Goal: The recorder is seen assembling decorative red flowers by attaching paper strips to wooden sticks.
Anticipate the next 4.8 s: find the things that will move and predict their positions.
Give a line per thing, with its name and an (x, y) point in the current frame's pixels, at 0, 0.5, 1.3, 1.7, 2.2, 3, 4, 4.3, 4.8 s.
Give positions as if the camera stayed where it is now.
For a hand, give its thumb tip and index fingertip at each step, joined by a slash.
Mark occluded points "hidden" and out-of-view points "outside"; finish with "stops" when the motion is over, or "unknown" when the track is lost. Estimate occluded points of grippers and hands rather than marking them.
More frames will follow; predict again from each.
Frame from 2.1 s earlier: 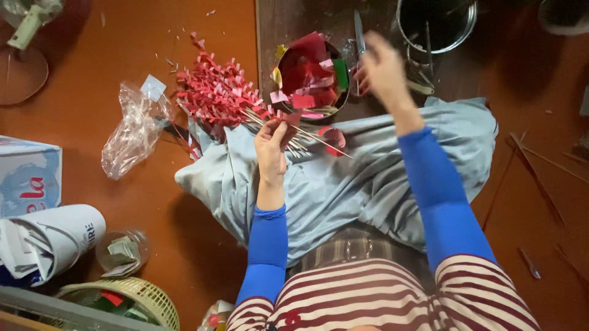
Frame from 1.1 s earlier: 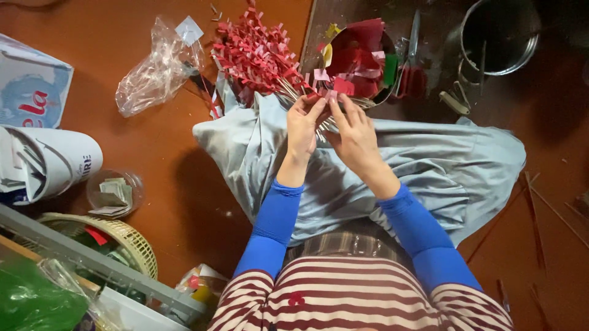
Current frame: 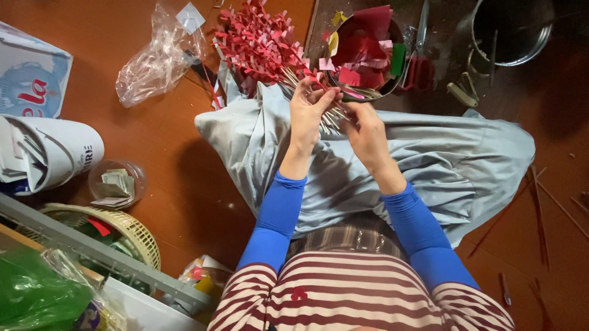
wooden stick with red paper petals: (335, 104) (325, 97) (302, 80) hidden hidden hidden hidden hidden hidden
red fringed paper strip: (367, 126) (367, 126) (367, 126) (370, 128) (374, 123) (352, 118) (324, 111) (323, 113) (336, 112)
long thin wooden stick: (540, 214) (540, 214) (540, 214) (540, 214) (540, 214) (540, 214) (542, 225) (548, 201) (559, 75)
left hand: (330, 92)/(319, 79) (322, 89)/(309, 76) (290, 74)/(283, 65) (330, 90)/(330, 89) (327, 83)/(346, 93) (329, 88)/(356, 92) (326, 97)/(315, 92) (322, 97)/(313, 91) (334, 103)/(323, 98)
right hand: (347, 115)/(344, 108) (347, 119)/(346, 108) (364, 95)/(370, 92) (375, 113)/(378, 110) (381, 117)/(383, 112) (354, 160)/(352, 145) (544, 200)/(545, 199) (562, 172)/(568, 169) (500, 42)/(500, 39)

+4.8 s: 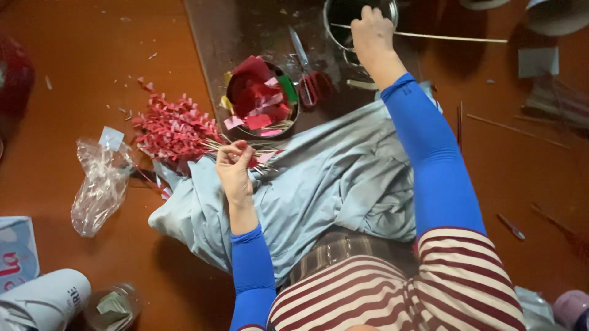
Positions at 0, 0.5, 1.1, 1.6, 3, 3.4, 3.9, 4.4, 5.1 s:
red fringed paper strip: (251, 157) (257, 149) (245, 146) (246, 148) (246, 156) (234, 159) (232, 154) (232, 152) (236, 153)
long thin wooden stick: (419, 35) (404, 88) (308, 156) (305, 152) (298, 153) (289, 158) (290, 158) (290, 164) (293, 166)
left hand: (248, 149)/(236, 150) (252, 141)/(244, 141) (248, 142)/(235, 136) (249, 139)/(245, 138) (241, 140)/(239, 144) (236, 150)/(230, 152) (237, 145)/(231, 139) (235, 143)/(231, 140) (232, 146)/(231, 141)
right hand: (361, 30)/(359, 28) (356, 50)/(352, 49) (284, 146)/(277, 142) (267, 152)/(250, 145) (268, 152)/(240, 151) (267, 152)/(237, 153) (258, 151)/(241, 148) (254, 152)/(241, 150) (254, 153)/(234, 146)

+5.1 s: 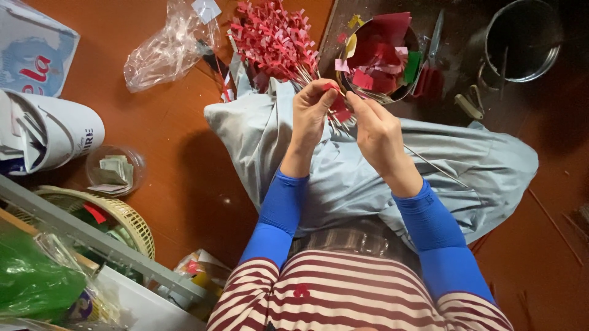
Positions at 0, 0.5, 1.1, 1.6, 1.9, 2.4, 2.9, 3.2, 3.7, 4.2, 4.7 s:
red fringed paper strip: (337, 101) (336, 99) (320, 93) (332, 94) (330, 90) (336, 92) (335, 91) (339, 91) (334, 85) (320, 91) (325, 85)
long thin wooden stick: (403, 145) (400, 140) (405, 130) (399, 130) (403, 130) (391, 133) (383, 133) (381, 132) (374, 126) (352, 118) (353, 116)
left hand: (331, 92)/(333, 87) (330, 91)/(330, 87) (311, 78)/(314, 76) (324, 86)/(324, 78) (332, 90)/(327, 75) (337, 91)/(334, 81) (342, 94)/(339, 89) (350, 98)/(347, 91) (331, 87)/(334, 82) (319, 85)/(318, 85) (322, 83)/(322, 81)
right hand: (359, 111)/(350, 93) (355, 109)/(347, 95) (361, 113)/(368, 103) (365, 108)/(368, 103) (367, 108)/(370, 106) (364, 111)/(368, 107) (359, 113)/(362, 110) (358, 111)/(361, 108) (354, 112)/(357, 110) (456, 39)/(469, 21) (432, 58)/(439, 39)

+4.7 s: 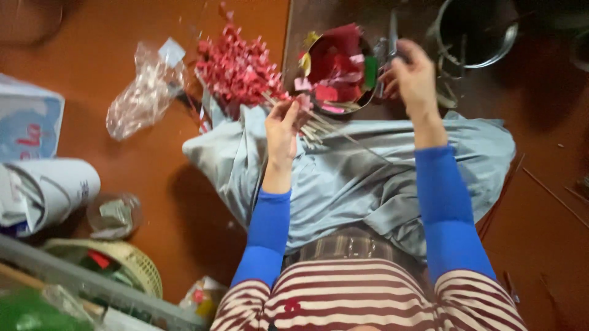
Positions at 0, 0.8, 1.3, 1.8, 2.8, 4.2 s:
long thin wooden stick: (329, 129) (331, 125) (325, 120) (319, 123) hidden hidden
red fringed paper strip: hidden hidden hidden hidden (335, 93) (327, 109)
left hand: (293, 103)/(294, 101) (296, 103)/(297, 103) (301, 105)/(292, 91) (296, 105)/(284, 93) (276, 106)/(273, 99) (318, 108)/(316, 98)
right hand: (395, 60)/(398, 41) (308, 137)/(308, 106) (329, 127)/(326, 120) (329, 133)/(326, 127) (338, 97)/(339, 91) (328, 120)/(325, 108)

